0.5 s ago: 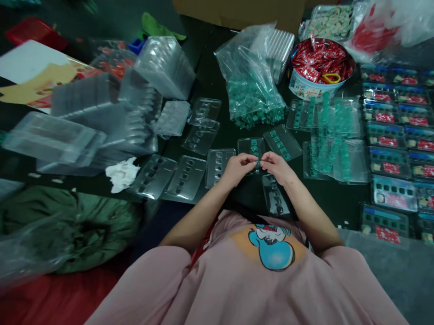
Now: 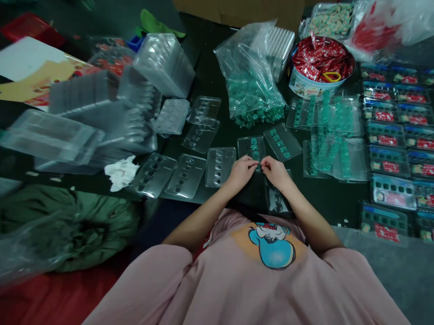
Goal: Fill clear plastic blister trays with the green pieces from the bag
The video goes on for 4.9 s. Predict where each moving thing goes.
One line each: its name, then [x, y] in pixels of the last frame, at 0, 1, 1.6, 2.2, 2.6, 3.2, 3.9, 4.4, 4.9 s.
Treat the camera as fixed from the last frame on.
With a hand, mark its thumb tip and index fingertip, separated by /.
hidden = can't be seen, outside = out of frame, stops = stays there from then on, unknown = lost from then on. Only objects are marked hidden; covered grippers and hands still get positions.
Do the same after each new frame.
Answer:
small green piece: hidden hidden hidden hidden hidden hidden [236, 131] [224, 144] [222, 141]
left hand: [256, 165]/[260, 164] [255, 170]/[258, 168] [256, 172]/[257, 169] [257, 170]/[260, 168] [257, 170]/[260, 167] [220, 161]/[219, 153] [222, 141]/[223, 134] [224, 146]/[221, 144] [228, 146]/[227, 137]
right hand: [263, 168]/[261, 166] [265, 167]/[261, 165] [259, 168]/[261, 164] [265, 167]/[262, 166] [261, 168]/[257, 166] [264, 163]/[261, 158] [237, 135]/[237, 132] [223, 149]/[230, 145] [220, 139]/[231, 142]

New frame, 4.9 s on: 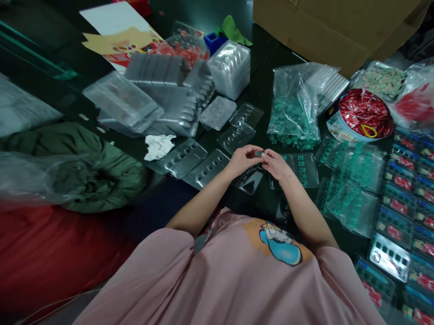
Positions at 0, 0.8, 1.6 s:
left hand: [263, 160]/[263, 151] [251, 160]/[258, 158] [258, 157]/[258, 151]
right hand: [261, 154]/[265, 157] [274, 148]/[274, 150] [272, 146]/[270, 144]

